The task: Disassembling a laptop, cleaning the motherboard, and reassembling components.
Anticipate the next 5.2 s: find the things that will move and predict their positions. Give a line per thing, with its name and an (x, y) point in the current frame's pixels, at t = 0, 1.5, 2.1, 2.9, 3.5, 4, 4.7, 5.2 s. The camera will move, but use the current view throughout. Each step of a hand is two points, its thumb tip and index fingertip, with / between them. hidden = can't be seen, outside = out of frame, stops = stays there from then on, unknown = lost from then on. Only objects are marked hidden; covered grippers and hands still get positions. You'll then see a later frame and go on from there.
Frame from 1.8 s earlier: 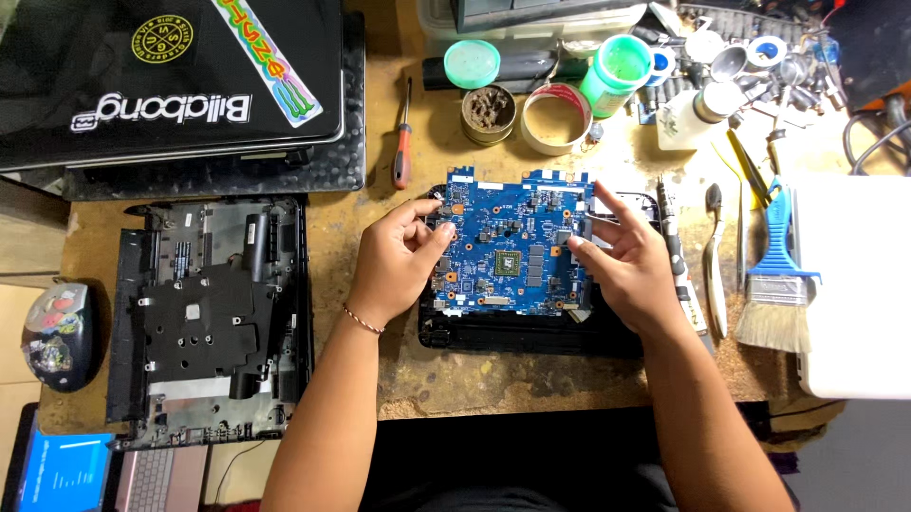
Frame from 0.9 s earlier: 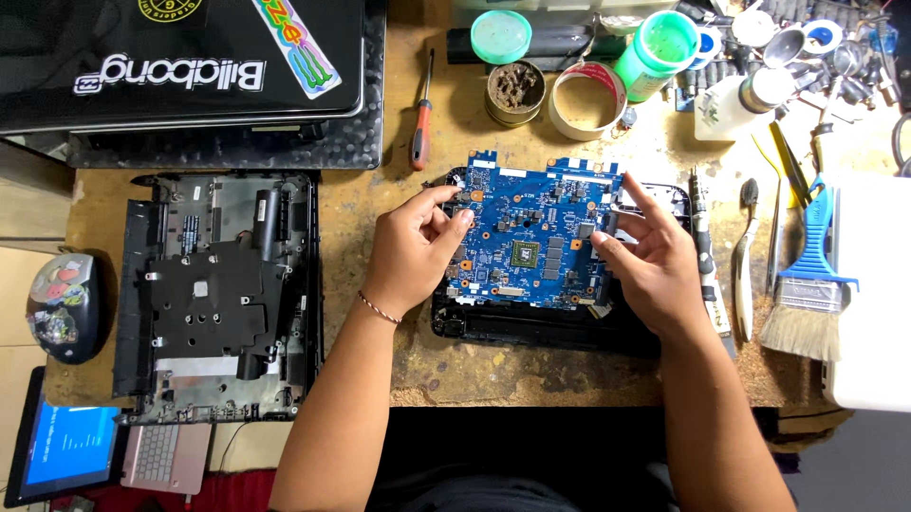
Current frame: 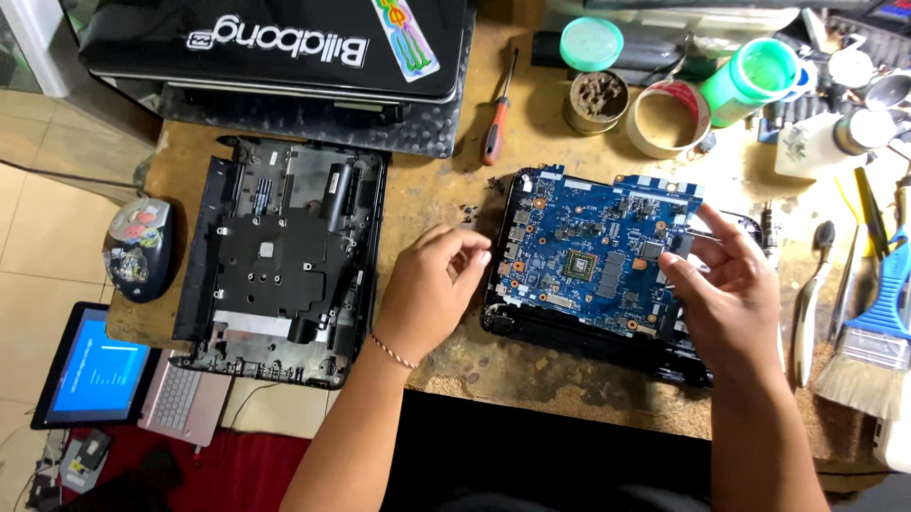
left hand: (483, 254)/(486, 247) (494, 326)/(486, 322) (487, 307)/(485, 301) (485, 298)/(484, 290) (487, 303)/(483, 298) (488, 304)/(482, 299) (487, 296)/(487, 277) (485, 304)/(493, 271)
right hand: (666, 258)/(698, 208) (656, 256)/(681, 203) (633, 260)/(687, 194) (644, 266)/(690, 201) (661, 261)/(706, 197) (663, 257)/(710, 195) (652, 261)/(699, 199) (641, 264)/(687, 207)

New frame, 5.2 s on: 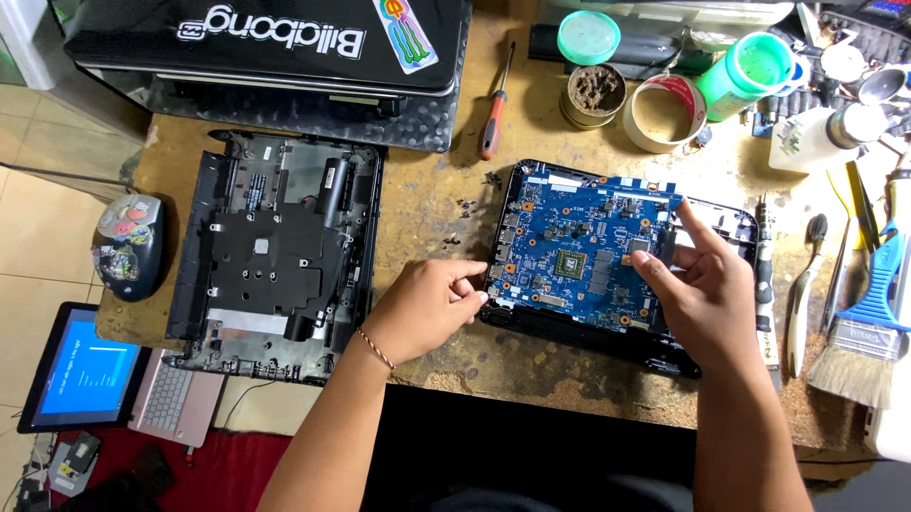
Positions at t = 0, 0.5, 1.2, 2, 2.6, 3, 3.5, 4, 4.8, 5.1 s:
blue motherboard: (584, 249) (582, 251) (579, 246) (579, 245) (577, 245) (574, 245) (572, 241) stops
left hand: (482, 298)/(489, 265) (488, 292)/(488, 269) (493, 294)/(490, 254) (490, 290)/(492, 272) (483, 279)/(475, 274) (501, 274)/(488, 257) (519, 271)/(531, 225) (651, 289)/(647, 205) (647, 323)/(637, 206) (643, 317)/(640, 219)
right hand: (637, 256)/(682, 200) (630, 260)/(679, 201) (628, 252)/(675, 191) (613, 250)/(654, 224) (606, 260)/(661, 206) (601, 259)/(649, 203) (675, 289)/(682, 248) (664, 297)/(669, 264) (667, 313)/(684, 287) (665, 313)/(680, 285)

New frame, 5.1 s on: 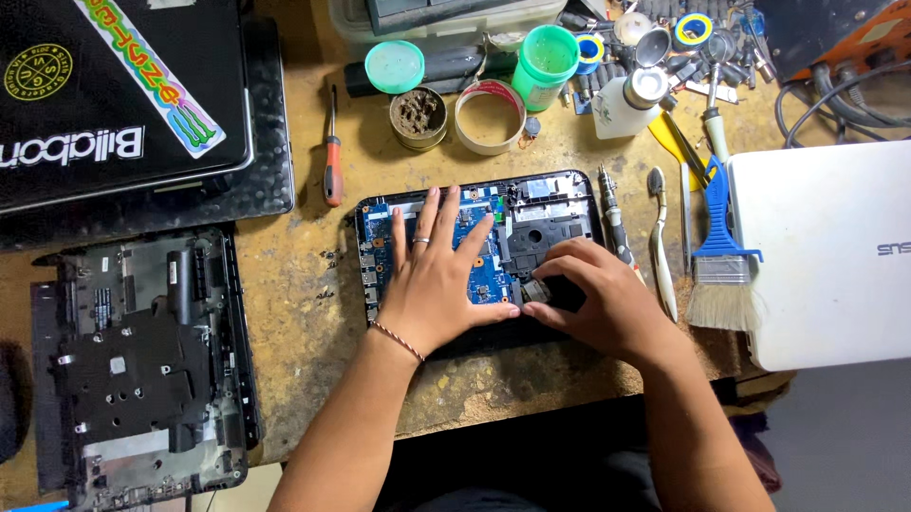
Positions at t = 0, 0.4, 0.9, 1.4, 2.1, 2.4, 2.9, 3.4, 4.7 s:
metal tweezers: (685, 216) (685, 216) (685, 216) (685, 216) (684, 194) (677, 202) (575, 284) (488, 323) (475, 330)
left hand: (517, 314)/(489, 223) (506, 309)/(505, 255) (488, 303)/(493, 247) (409, 320)/(414, 287) (428, 338)/(415, 295) (430, 336)/(415, 296) (415, 326)/(414, 283) (413, 318)/(409, 281) (399, 334)/(404, 296)
right hand: (534, 305)/(538, 275) (548, 306)/(542, 276) (537, 310)/(535, 277) (477, 318)/(477, 300) (677, 216)/(695, 215) (680, 213)/(688, 222) (552, 278)/(565, 276) (505, 352)/(478, 335) (493, 337)/(474, 325)

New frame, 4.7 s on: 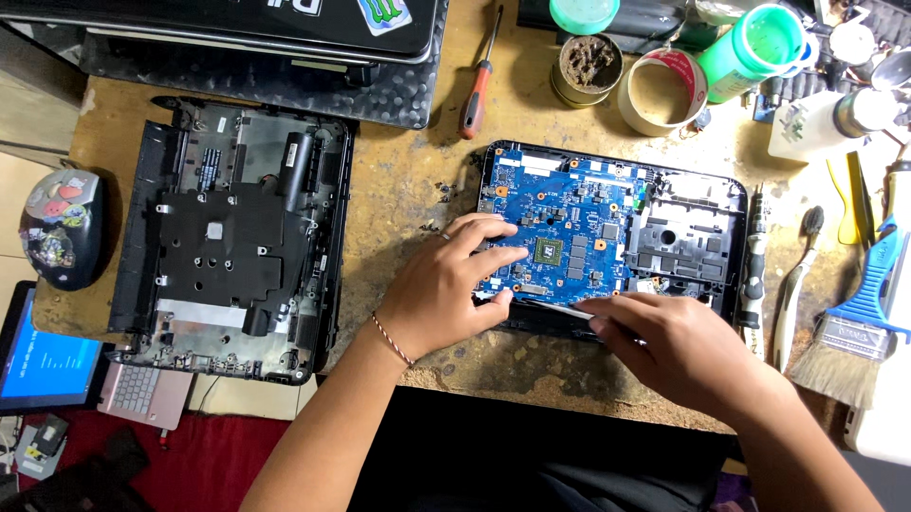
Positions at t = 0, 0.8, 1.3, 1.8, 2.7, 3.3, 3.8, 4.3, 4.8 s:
metal tweezers: (572, 311) (577, 311) (542, 352) (558, 308) (544, 288) (541, 289) (543, 290) (542, 294) (542, 284)
left hand: (504, 291)/(523, 253) (504, 293)/(524, 260) (507, 292)/(521, 261) (509, 299)/(523, 259) (507, 297)/(508, 286) (512, 290)/(513, 283) (513, 294)/(514, 287) (513, 303)/(516, 299) (510, 292)/(516, 287)
right hand: (600, 325)/(577, 307) (599, 321)/(582, 314) (567, 384)/(558, 349) (553, 320)/(556, 307) (546, 306)/(546, 291) (543, 308)/(545, 295) (550, 306)/(553, 294) (549, 312)/(548, 301) (548, 307)/(551, 291)

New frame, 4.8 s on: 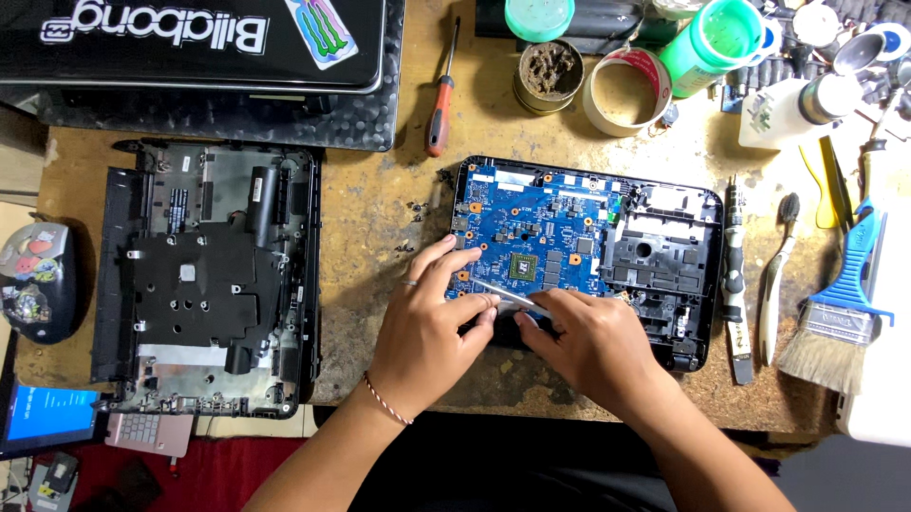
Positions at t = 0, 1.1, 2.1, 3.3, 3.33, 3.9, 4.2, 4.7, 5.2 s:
metal tweezers: (515, 300) (844, 251) (807, 257) stops
small silver wireless card: (622, 302) (622, 302) hidden (647, 297) (646, 297) (628, 294) stops
left hand: (486, 308)/(492, 303) (514, 307)/(520, 298) (491, 331)/(491, 298) (591, 323)/(606, 286) (592, 322)/(604, 287) (596, 328)/(604, 289) stops
right hand: (526, 320)/(528, 303) (837, 266)/(822, 275) (548, 325)/(565, 293) (655, 298)/(664, 301) (656, 298)/(664, 298) (643, 295)/(643, 270) (641, 297)/(638, 277) (649, 296)/(642, 279) (650, 296)/(644, 277)

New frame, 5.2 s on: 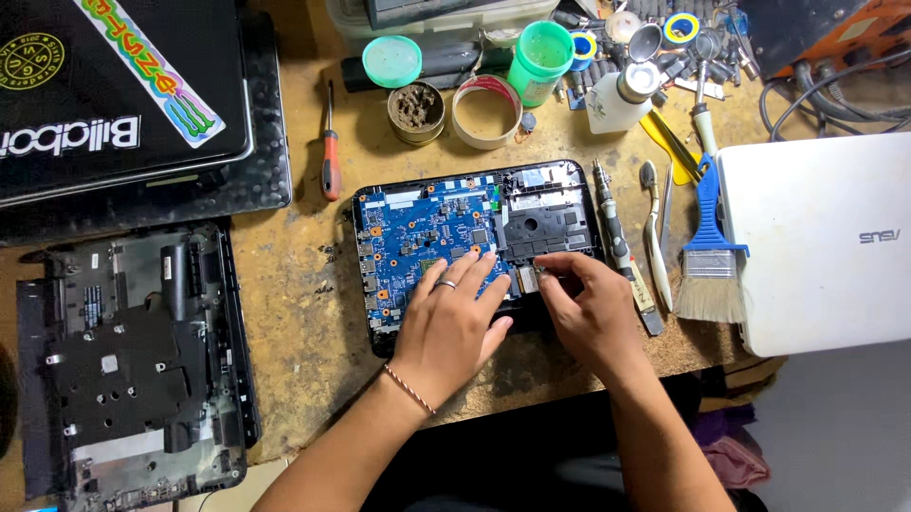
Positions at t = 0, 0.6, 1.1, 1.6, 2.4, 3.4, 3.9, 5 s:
black and silver precision screwdriver: (612, 219) (612, 219) (612, 219) (612, 219) (600, 209) (399, 285) (407, 286) (408, 292)
left hand: (508, 321)/(505, 280) (508, 324)/(515, 275) (508, 325)/(524, 283) (505, 324)/(523, 283) (506, 327)/(523, 272) (301, 249)/(321, 259) (309, 251)/(320, 251) (325, 238)/(324, 246)
right hand: (545, 276)/(537, 261) (541, 280)/(535, 261) (573, 268)/(563, 249) (650, 234)/(650, 224) (608, 231)/(622, 234) (471, 294)/(477, 281) (478, 294)/(486, 292) (471, 301)/(484, 297)

